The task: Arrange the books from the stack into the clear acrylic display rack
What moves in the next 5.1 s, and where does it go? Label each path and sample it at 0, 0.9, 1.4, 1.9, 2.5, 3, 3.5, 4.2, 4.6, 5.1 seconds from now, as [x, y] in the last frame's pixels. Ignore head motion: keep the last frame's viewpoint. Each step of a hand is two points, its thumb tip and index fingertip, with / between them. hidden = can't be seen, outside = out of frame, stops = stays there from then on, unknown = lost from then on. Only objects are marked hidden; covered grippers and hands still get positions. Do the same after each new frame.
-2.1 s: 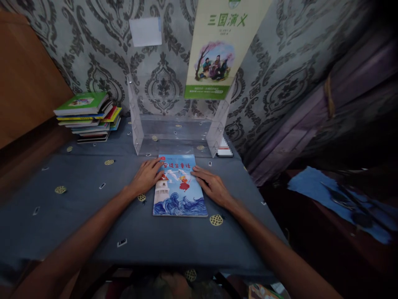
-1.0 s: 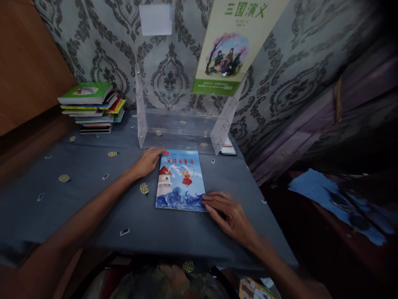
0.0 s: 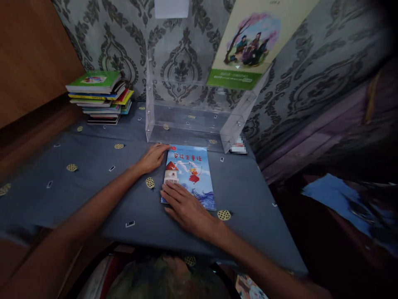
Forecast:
blue fairy-tale book: [188, 174] [188, 174] [186, 175] [174, 174] [163, 176] [153, 176] stops
left hand: [163, 153]/[173, 148] [163, 154]/[172, 149] [167, 151]/[170, 148] [161, 148]/[164, 147] [166, 150]/[166, 150] [188, 174]/[184, 166] stops
right hand: [164, 208]/[157, 192] [212, 227]/[207, 205] [215, 230]/[210, 207] [206, 217]/[192, 205] [184, 232]/[165, 220] [173, 216]/[157, 220] [202, 162]/[195, 153] [202, 163]/[199, 149] stops

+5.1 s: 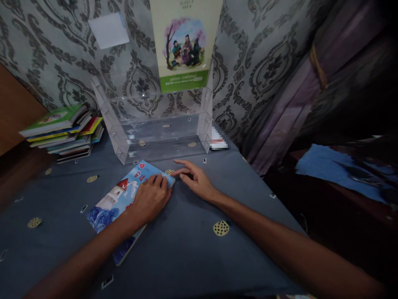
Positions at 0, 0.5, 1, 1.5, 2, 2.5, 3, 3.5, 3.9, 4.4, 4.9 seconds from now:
blue fairy-tale book: [131, 203] [131, 203] [131, 203] [131, 204] [131, 204] [132, 204] [132, 214] [127, 198] [123, 199] [121, 202] [121, 202]
left hand: [169, 186]/[167, 181] [167, 184]/[166, 183] [167, 185]/[165, 184] [166, 185]/[165, 185] [166, 187]/[165, 185] [164, 186]/[162, 184] [131, 190]/[133, 181] [126, 180]/[123, 177] [139, 240]/[146, 215] [137, 237]/[141, 225] [134, 236]/[142, 224]
right hand: [180, 176]/[172, 161] [180, 175]/[172, 162] [180, 175]/[172, 163] [180, 175]/[171, 164] [181, 176]/[172, 165] [177, 185]/[167, 178] [161, 191]/[156, 179] [150, 175]/[147, 165] [150, 176]/[147, 167] [151, 179]/[147, 172] [152, 226]/[142, 219]

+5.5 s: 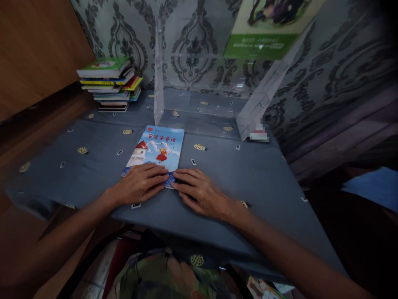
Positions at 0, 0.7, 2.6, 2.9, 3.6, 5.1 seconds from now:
blue fairy-tale book: [157, 154] [156, 156] [178, 146] [204, 126] [214, 125] outside
left hand: [164, 185]/[170, 179] [151, 155]/[155, 147] [161, 116]/[162, 115] [174, 99]/[175, 100] [193, 128]/[187, 127] outside
right hand: [180, 192]/[170, 187] [174, 170]/[170, 158] [198, 129]/[187, 132] [244, 102]/[226, 97] [245, 131]/[231, 124] outside

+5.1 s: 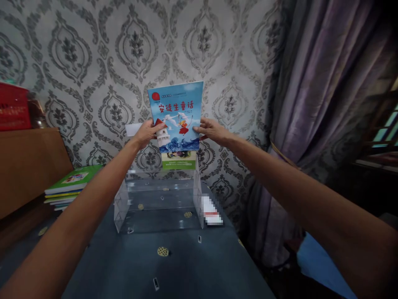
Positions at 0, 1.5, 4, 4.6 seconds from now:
blue fairy-tale book: [177, 119] [179, 134] [177, 144] [177, 144]
left hand: [167, 123]/[164, 125] [168, 137]/[167, 133] [149, 130]/[157, 137] [115, 193]/[118, 192]
right hand: [190, 130]/[190, 125] [190, 145]/[198, 140] [200, 126]/[190, 136] [172, 237]/[166, 233]

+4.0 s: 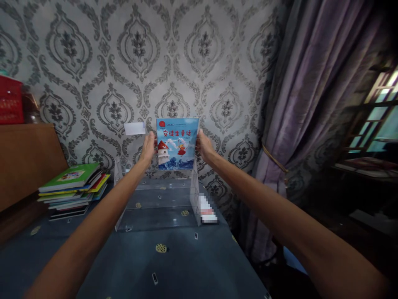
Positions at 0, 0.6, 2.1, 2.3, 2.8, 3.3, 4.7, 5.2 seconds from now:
bright green picture book: [70, 176] [70, 176] [63, 189] [66, 191] [66, 211] hidden outside outside
left hand: [151, 130]/[157, 136] [115, 191]/[118, 190] [73, 203]/[73, 195] [68, 212]/[79, 191] [63, 238]/[81, 213] unknown
right hand: [200, 128]/[189, 137] [172, 234]/[166, 230] [151, 264]/[147, 265] [151, 264]/[148, 265] [150, 265]/[147, 267] [149, 264]/[147, 268] [150, 266]/[144, 270] [157, 258]/[152, 251]

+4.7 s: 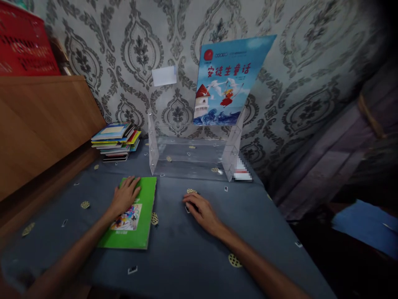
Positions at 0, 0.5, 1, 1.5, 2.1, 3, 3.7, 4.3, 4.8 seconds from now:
bright green picture book: [131, 211] [169, 222] [173, 226] [175, 225] [173, 225] [172, 207] stops
left hand: [138, 187]/[140, 179] [167, 193]/[166, 178] [159, 181]/[165, 176] [161, 183]/[167, 178] [164, 185]/[169, 185] [165, 188]/[169, 183] [187, 187]/[194, 181] [187, 188]/[194, 185] [189, 192]/[193, 189]
right hand: [187, 203]/[181, 204] [192, 199]/[187, 193] [177, 201]/[173, 197] [168, 202]/[167, 188] [195, 196]/[188, 188] [193, 190]/[187, 186] [199, 187]/[191, 178] stops

